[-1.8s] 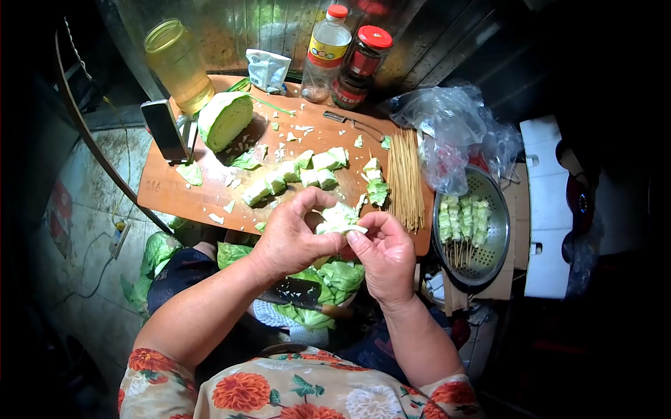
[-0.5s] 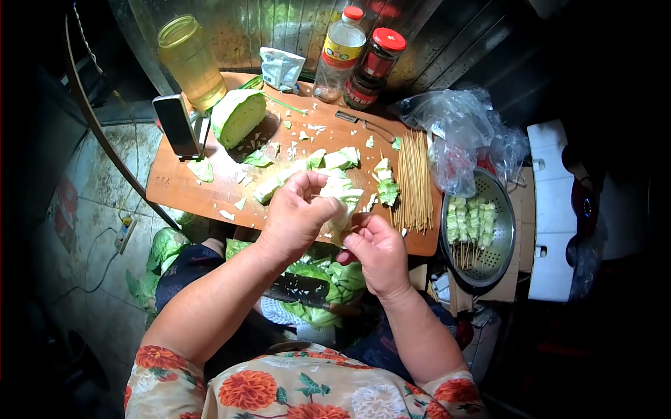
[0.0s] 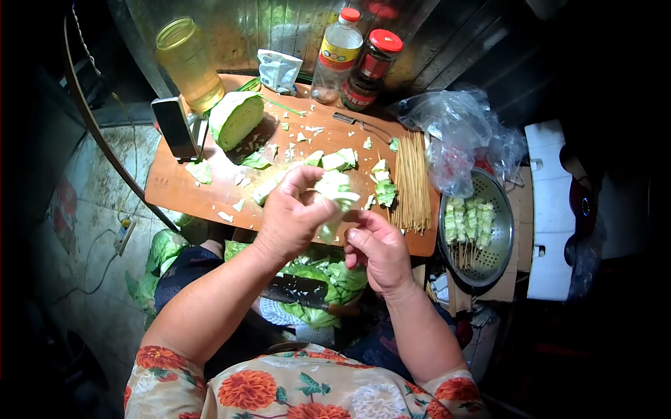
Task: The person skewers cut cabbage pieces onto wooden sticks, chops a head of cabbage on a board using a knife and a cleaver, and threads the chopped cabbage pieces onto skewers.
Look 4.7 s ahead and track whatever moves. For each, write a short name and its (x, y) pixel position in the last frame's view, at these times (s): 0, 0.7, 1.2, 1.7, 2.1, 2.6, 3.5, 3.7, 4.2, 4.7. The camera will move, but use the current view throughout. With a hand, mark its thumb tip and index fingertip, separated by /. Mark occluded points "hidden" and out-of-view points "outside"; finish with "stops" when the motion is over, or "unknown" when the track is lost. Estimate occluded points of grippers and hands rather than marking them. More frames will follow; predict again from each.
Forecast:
wooden skewer loaded with leafy cabbage: (333, 199) (304, 187) (304, 181) (304, 178) (310, 180) (320, 188) (302, 190) stops
left hand: (333, 201)/(326, 177) (304, 176)/(295, 159) (274, 148)/(260, 134) (279, 147)/(261, 120) (290, 157)/(277, 124) (300, 158)/(296, 135) (281, 127)/(300, 128) (278, 131)/(297, 135) (286, 136)/(303, 146) (285, 135)/(303, 147)
right hand: (353, 230)/(343, 220) (384, 211)/(385, 213) (342, 254)/(346, 249) (348, 253)/(350, 247) (350, 254)/(351, 250) (346, 258)/(350, 256) (331, 261)/(333, 256) (331, 262)/(329, 259) (335, 261)/(330, 265) (327, 259)/(322, 265)

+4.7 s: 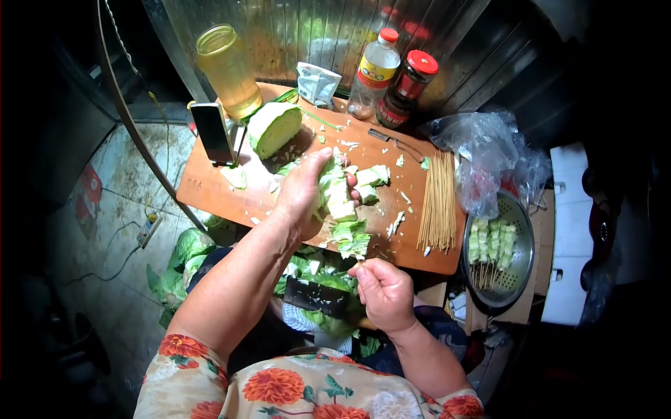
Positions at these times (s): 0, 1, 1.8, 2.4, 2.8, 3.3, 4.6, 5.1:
wooden skewer loaded with leafy cabbage: (341, 207) (346, 198) (342, 205) (373, 187) (353, 191) (328, 190) (349, 217) (346, 291)
cleaver with wooden handle: (318, 299) (318, 299) (318, 299) (318, 299) (318, 299) (317, 298) (344, 251) (342, 314)
left hand: (328, 152)/(344, 164) (320, 140)/(354, 146) (328, 153)/(348, 156) (325, 177)/(370, 151) (352, 191)/(353, 166) (346, 199)/(323, 158) (354, 241)/(350, 225) (347, 302)/(348, 286)
right hand: (358, 271)/(353, 276) (368, 256)/(355, 268) (359, 262)/(345, 266) (398, 248)/(378, 257) (358, 265)/(346, 276) (348, 320)/(352, 313) (366, 301)/(383, 294) (351, 357)/(365, 352)

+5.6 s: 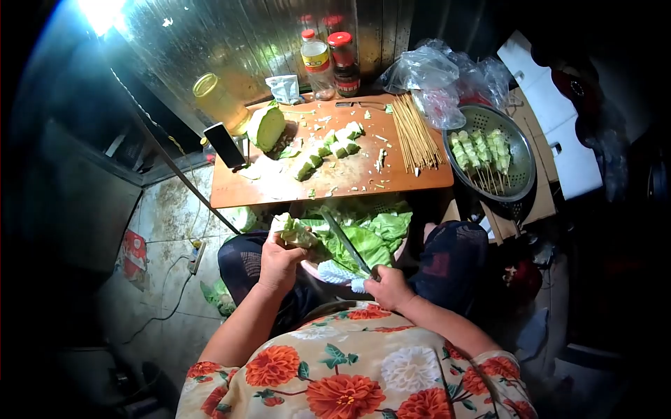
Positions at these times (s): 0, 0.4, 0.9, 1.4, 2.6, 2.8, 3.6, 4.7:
wooden skewer loaded with leafy cabbage: (296, 231) (294, 240) (300, 241) (284, 242) (284, 243) (298, 244) (283, 242) (292, 238)
cleaver with wooden handle: (344, 241) (345, 229) (340, 229) (320, 246) (329, 247) (337, 234) (315, 252) (326, 248)
left hand: (309, 253)/(302, 228) (299, 254)/(291, 227) (305, 255)/(298, 227) (307, 250)/(301, 235) (294, 258)/(289, 238) (310, 254)/(303, 237) (313, 256)/(303, 239) (301, 247)/(295, 235)
right hand: (366, 282)/(372, 281) (356, 274)/(364, 270) (350, 279)/(355, 279) (360, 277)/(360, 270) (360, 281)/(368, 274) (355, 281)/(362, 274) stops

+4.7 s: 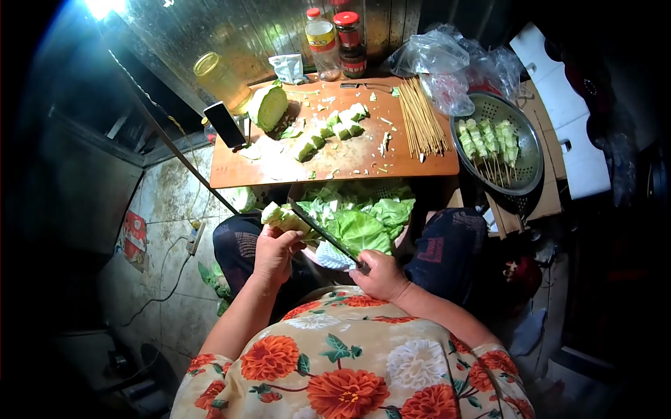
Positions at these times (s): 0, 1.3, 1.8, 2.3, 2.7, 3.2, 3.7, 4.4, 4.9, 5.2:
wooden skewer loaded with leafy cabbage: (288, 221) (270, 223) (289, 222) (292, 224) (306, 222) (301, 225) (346, 165) (412, 112) (499, 122) (514, 135)
cleaver with wooden handle: (323, 233) (334, 232) (348, 221) (355, 212) stops
left hand: (297, 231)/(292, 217) (281, 230)/(275, 216) (290, 223)/(291, 217) (306, 230)/(296, 216) (320, 226)/(304, 207) (306, 231)/(299, 211) (298, 194)/(291, 178) (349, 180)/(354, 159) (367, 194)/(370, 175) (370, 195)/(374, 176)
right hand: (352, 273)/(360, 263) (360, 269)/(368, 265) (369, 258)/(374, 254) (355, 251)/(359, 240) (341, 266)/(334, 262) (339, 264)/(335, 260) (365, 211)/(365, 208) (420, 140)/(421, 145) (498, 152)/(500, 153) (515, 165)/(512, 167)

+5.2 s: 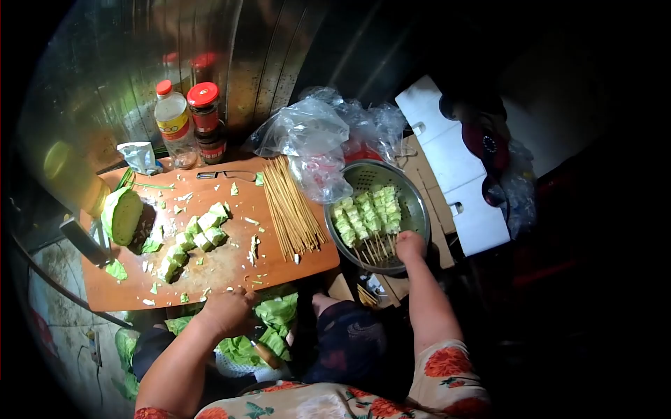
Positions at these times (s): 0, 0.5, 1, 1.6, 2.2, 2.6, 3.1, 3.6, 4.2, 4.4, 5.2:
thin wooden skewer: hidden hidden hidden hidden (276, 219) (236, 225) (169, 279) (172, 274) (178, 269) (183, 249) (180, 243)
cut cabbage chunk: (169, 270) (169, 270) (169, 270) (169, 270) (165, 271) (168, 268) (136, 245) (136, 235) (153, 235) (194, 258) (195, 255)
left hand: (254, 326)/(251, 300) (258, 317)/(257, 301) (258, 325)/(258, 306) (196, 297)/(192, 293) (160, 273)/(157, 273) (169, 276)/(162, 281) (126, 242)/(132, 239) (134, 242)/(128, 228) (154, 246)/(145, 230) (196, 275)/(184, 255) (174, 267)/(171, 266)
right hand: (400, 240)/(398, 242) (413, 236)/(414, 236) (408, 230)/(413, 229) (280, 242)/(285, 244) (282, 240)/(291, 240) (250, 252)/(257, 253) (202, 305)/(211, 305) (205, 302)/(210, 300) (201, 293)/(202, 291) (204, 277)/(206, 279) (205, 272)/(208, 274)

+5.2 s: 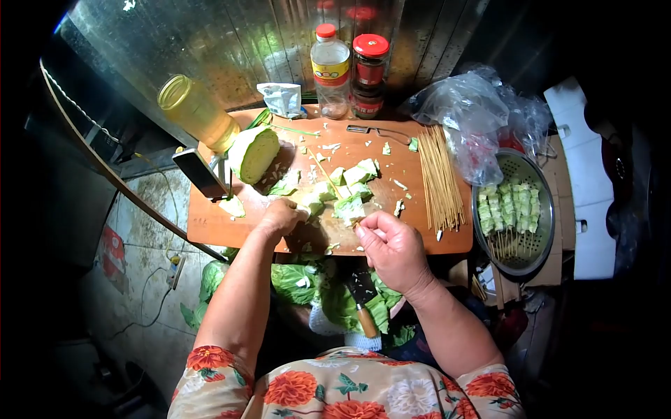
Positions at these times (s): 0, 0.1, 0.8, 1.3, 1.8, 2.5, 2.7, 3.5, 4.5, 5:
thin wooden skewer: (338, 194) (339, 194) (321, 221) (325, 219) (340, 211) (346, 200) (345, 199) (335, 213) (343, 211) (351, 210)
cut cabbage chunk: (349, 209) (351, 210) (335, 232) (338, 231) (348, 220) (355, 215) (357, 216) (349, 228) (356, 228) (360, 226)
cut cabbage chunk: (309, 205) (309, 205) (289, 175) (297, 177) (337, 200) (347, 195) (347, 195) (336, 210) (344, 208) (351, 206)
cut cabbage chunk: (325, 192) (325, 192) (325, 192) (325, 192) (325, 192) (325, 192) (320, 192) (306, 174) (313, 167) (341, 183)
left hand: (305, 215)/(300, 213) (307, 217)/(302, 218) (285, 181)/(282, 168) (297, 188)/(289, 166) (327, 211)/(329, 187) (302, 194)/(302, 185) (313, 203)/(307, 196) (298, 174)/(296, 168) (310, 175)/(303, 157) (329, 181)/(329, 175)
right hand: (361, 230)/(361, 232) (362, 233)/(363, 234) (349, 253)/(351, 253) (348, 254)/(351, 254) (355, 242)/(356, 245) (364, 234)/(363, 237) (365, 237)/(365, 239) (360, 249)/(360, 250) (366, 247)/(368, 247) (369, 246)/(370, 249)

